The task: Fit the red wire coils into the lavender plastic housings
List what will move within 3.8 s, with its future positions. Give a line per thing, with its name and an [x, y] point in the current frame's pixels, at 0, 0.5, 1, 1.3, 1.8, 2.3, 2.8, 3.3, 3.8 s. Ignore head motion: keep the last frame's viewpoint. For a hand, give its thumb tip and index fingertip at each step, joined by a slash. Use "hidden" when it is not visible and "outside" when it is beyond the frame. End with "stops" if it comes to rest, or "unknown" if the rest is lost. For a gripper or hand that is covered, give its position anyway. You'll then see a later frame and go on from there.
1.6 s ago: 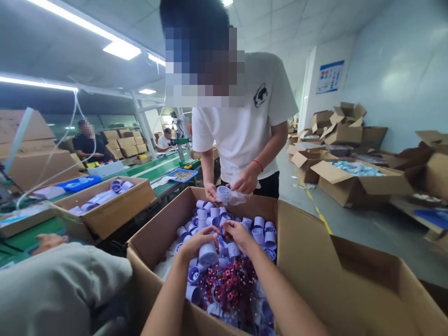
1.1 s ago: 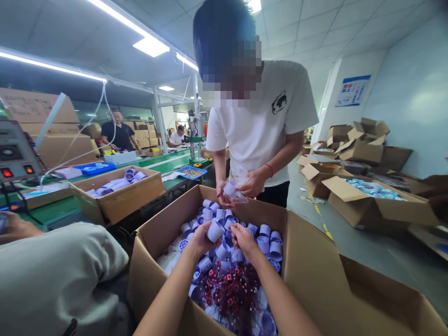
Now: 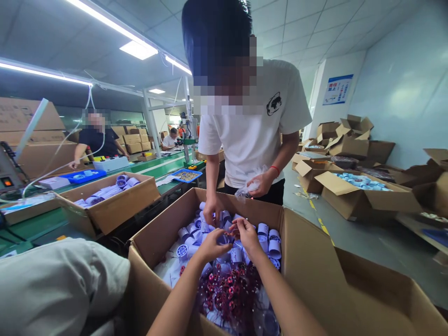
lavender plastic housing: [223, 242] [225, 241] [221, 237] [223, 237] [221, 231] [230, 235] [226, 233] [220, 230] hidden
left hand: [230, 247]/[231, 237] [232, 243]/[235, 240] [227, 234]/[231, 231] [226, 234]/[230, 228] [222, 235]/[221, 219] [226, 233]/[232, 226] [234, 234]/[228, 219] [229, 222]/[225, 211] unknown
right hand: [239, 217]/[232, 224] [226, 225]/[221, 232] [225, 229]/[221, 233] [224, 229]/[223, 234] [224, 233]/[221, 229] [232, 228]/[228, 232] [236, 219]/[234, 219] [222, 226]/[224, 223] [228, 226]/[231, 227]

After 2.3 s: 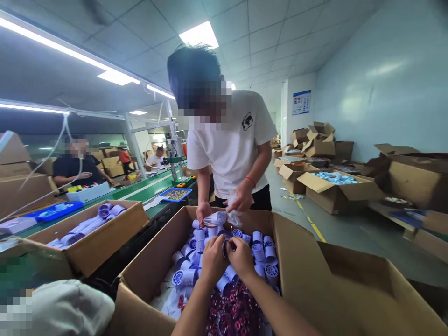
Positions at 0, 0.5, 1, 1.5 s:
lavender plastic housing: [227, 249] [222, 248] [215, 246] hidden
left hand: [223, 249]/[227, 240] [230, 248]/[223, 234] [224, 236]/[219, 226] unknown
right hand: [227, 242]/[224, 247] [230, 232]/[228, 232] [217, 242]/[220, 238] [223, 240]/[226, 241]

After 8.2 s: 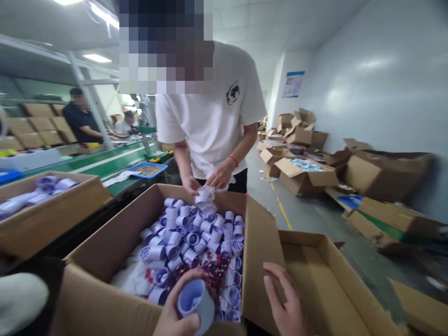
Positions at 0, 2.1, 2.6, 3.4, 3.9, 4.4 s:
lavender plastic housing: [195, 304] [207, 328] [211, 327] [215, 333] [215, 327] [218, 309]
red coil with wires: hidden outside [220, 321] hidden hidden hidden
left hand: [196, 332]/[201, 279] outside/[216, 299] outside/[227, 298] outside/[229, 307] outside/[227, 310] [218, 317]/[223, 297]
right hand: [263, 282]/[259, 271] outside [222, 319]/[217, 314] [223, 318]/[224, 327] [217, 322]/[201, 289] [217, 310]/[204, 280]

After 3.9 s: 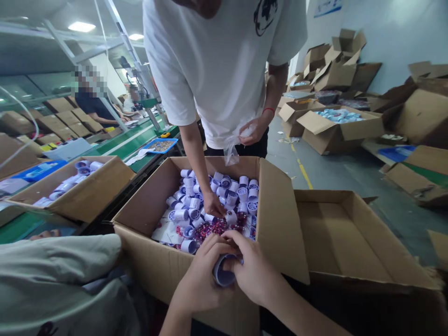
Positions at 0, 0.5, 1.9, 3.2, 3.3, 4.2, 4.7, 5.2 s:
lavender plastic housing: [225, 270] [223, 259] [335, 211] stops
lavender plastic housing: hidden hidden [185, 204] [211, 228] [210, 232] [211, 244] [215, 245] [219, 246]
left hand: [227, 279]/[238, 257] [231, 261]/[234, 248] [190, 207]/[185, 201] [218, 228]/[212, 216] [220, 234]/[206, 217] [219, 253]/[212, 228] [222, 253]/[216, 227] [224, 257]/[223, 230]
right hand: [232, 264]/[216, 241] [231, 256]/[217, 234] [196, 233]/[198, 231] [215, 218]/[214, 216] [224, 219]/[225, 212] unknown

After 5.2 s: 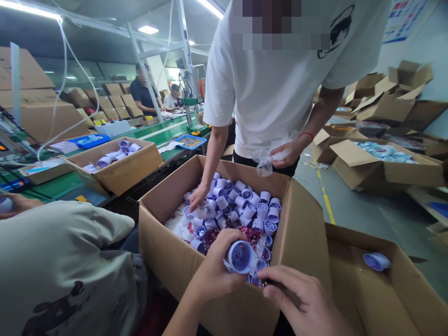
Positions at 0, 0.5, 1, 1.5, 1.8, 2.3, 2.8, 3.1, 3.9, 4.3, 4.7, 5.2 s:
lavender plastic housing: [240, 258] [255, 279] [252, 274] [250, 278] [249, 280] [250, 286] [249, 282] [247, 285] [253, 279] [261, 272] [262, 272] [261, 262]
red coil with wires: [263, 282] hidden hidden hidden [252, 280] [253, 287] [253, 283] [250, 285] [256, 277] [265, 272] hidden hidden
left hand: [242, 271]/[248, 242] [257, 300]/[270, 267] [255, 289]/[269, 259] [250, 301]/[267, 272] [251, 306]/[269, 269] [252, 312]/[270, 281] [249, 307]/[271, 274] [247, 308]/[270, 280] [264, 306]/[269, 265] [260, 279]/[264, 252] [275, 274]/[267, 251] [277, 263]/[263, 246]
right hand: [262, 284]/[253, 281] [262, 270]/[252, 274] [265, 275]/[250, 270] [259, 270]/[250, 270] [262, 273]/[251, 275] [266, 280]/[251, 283] [267, 278]/[251, 275] [261, 277]/[250, 282] [269, 279]/[260, 263] [265, 287]/[271, 249] [276, 281]/[270, 252] [275, 271]/[267, 247]

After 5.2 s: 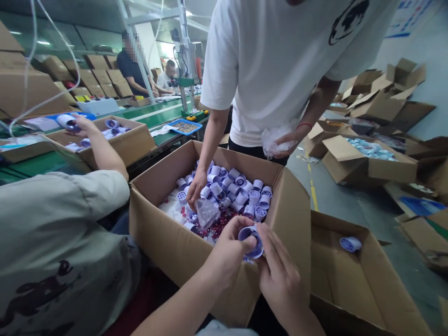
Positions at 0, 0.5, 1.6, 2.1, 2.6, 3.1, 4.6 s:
lavender plastic housing: [250, 243] [255, 239] [305, 244] [338, 232] stops
lavender plastic housing: hidden hidden hidden hidden [208, 193] [210, 226] [230, 246]
red coil with wires: hidden hidden hidden hidden hidden [220, 223] [272, 252]
left hand: [265, 241]/[253, 228] [263, 234]/[259, 222] [251, 227]/[251, 223] [221, 202]/[218, 203] [209, 197]/[209, 192] [226, 227]/[229, 213] [243, 270]/[224, 227]
right hand: [263, 249]/[257, 227] [262, 252]/[262, 232] [293, 249]/[306, 228] [211, 219]/[218, 222] unknown

